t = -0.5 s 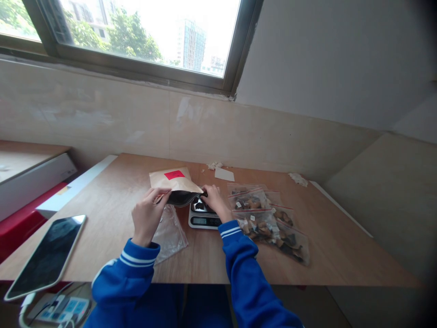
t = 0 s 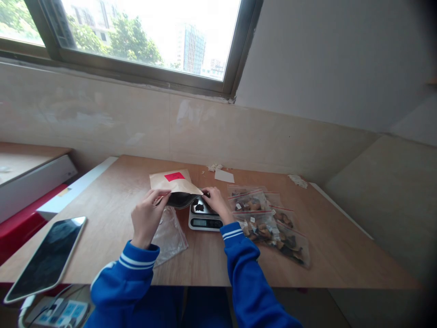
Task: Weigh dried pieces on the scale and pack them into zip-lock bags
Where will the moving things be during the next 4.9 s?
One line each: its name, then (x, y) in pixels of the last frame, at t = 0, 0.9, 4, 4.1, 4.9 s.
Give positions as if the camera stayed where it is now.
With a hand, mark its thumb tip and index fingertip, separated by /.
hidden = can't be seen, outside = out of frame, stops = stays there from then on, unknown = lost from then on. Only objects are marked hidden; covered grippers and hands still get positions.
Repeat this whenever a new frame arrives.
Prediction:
left hand: (169, 195)/(169, 193) (169, 195)/(169, 193) (163, 210)/(164, 203) (163, 209)/(164, 202) (165, 205)/(166, 198)

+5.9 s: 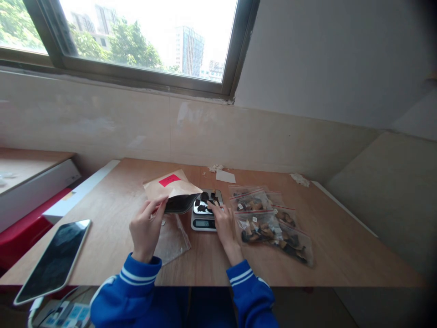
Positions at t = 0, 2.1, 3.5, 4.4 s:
small dried peel piece: hidden hidden (194, 203) (213, 193)
left hand: (167, 203)/(166, 198) (164, 217)/(163, 211) (166, 207)/(166, 203) (162, 206)/(162, 201)
right hand: (219, 214)/(207, 202) (158, 209)/(155, 199) (195, 208)/(194, 201) (216, 194)/(217, 193)

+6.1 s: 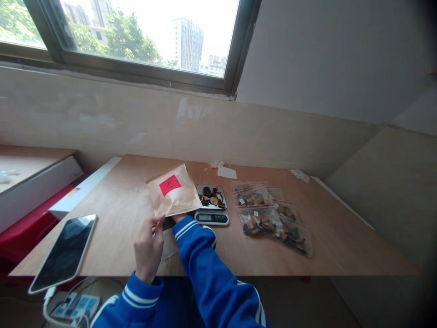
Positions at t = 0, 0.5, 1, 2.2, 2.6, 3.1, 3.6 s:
brown paper pouch with red label: (173, 192) (174, 192) (175, 187) (182, 184) (174, 179) stops
thin dried peel piece: hidden hidden hidden (184, 203) (208, 190) (204, 183) (213, 181)
left hand: (164, 220)/(163, 219) (165, 219)/(165, 218) (165, 212)/(165, 210) (170, 204)/(171, 202) (157, 195)/(155, 194) stops

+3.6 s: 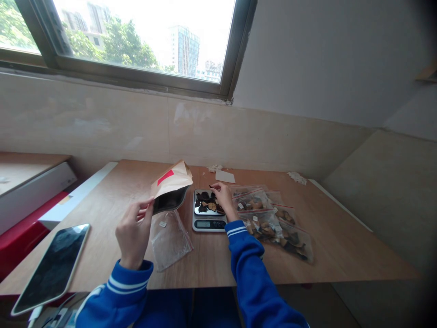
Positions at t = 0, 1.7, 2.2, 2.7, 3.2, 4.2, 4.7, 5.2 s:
brown paper pouch with red label: (171, 185) (163, 201) (164, 199) (166, 196) (165, 190) (166, 188) (167, 187) (169, 185)
dark dried peel piece: hidden hidden hidden hidden (177, 204) (227, 193) stops
left hand: (154, 203)/(151, 202) (158, 229)/(161, 219) (161, 224)/(161, 216) (161, 217)/(161, 209) (160, 209)/(160, 202) (161, 205)/(158, 199) (159, 205)/(157, 199) (161, 201)/(160, 196)

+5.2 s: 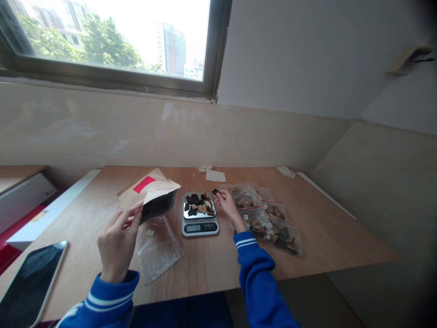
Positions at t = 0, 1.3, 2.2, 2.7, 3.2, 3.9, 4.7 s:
brown paper pouch with red label: (150, 192) (135, 204) (142, 206) (142, 212) (139, 208) (139, 194) (149, 195)
left hand: (141, 211)/(141, 205) (143, 214)/(146, 208) (138, 230)/(140, 218) (139, 243)/(142, 230) (134, 234)/(136, 222) (125, 184)/(126, 180) (130, 178)/(121, 168)
right hand: (216, 192)/(218, 194) (155, 210)/(153, 213) (131, 219)/(126, 213) unknown

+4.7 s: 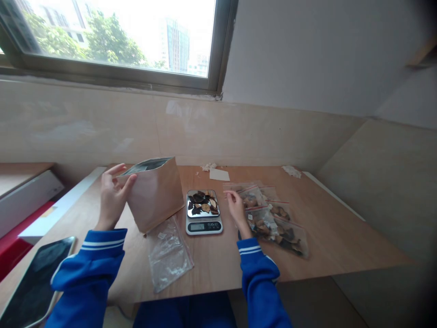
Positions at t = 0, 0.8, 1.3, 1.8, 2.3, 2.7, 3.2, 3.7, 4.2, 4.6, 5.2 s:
brown paper pouch with red label: (154, 194) (144, 183) stops
clear zip-lock bag: (169, 254) (169, 254) (168, 249) (177, 252) (170, 247) (177, 225) (178, 224) (181, 225) (179, 225) stops
few dried peel pieces: (212, 206) (212, 206) (212, 206) (212, 206) (212, 206) (209, 205) (209, 201) (208, 198) (179, 220) (178, 224) (179, 224)
left hand: (136, 177)/(127, 166) (148, 210)/(144, 208) (184, 245)/(182, 248) (182, 252)/(184, 260) (168, 222)/(164, 237) (174, 215)/(175, 224) (175, 217)/(178, 226) (180, 216)/(183, 223) (172, 216)/(176, 208) stops
right hand: (229, 194)/(224, 193) (234, 213)/(227, 212) (226, 227)/(220, 225) (185, 238)/(187, 249) (216, 204)/(214, 196) (207, 207)/(206, 192) (210, 204)/(206, 199) (209, 193)/(208, 192) (191, 196)/(184, 196) (201, 204)/(200, 196) (207, 198)/(207, 200)

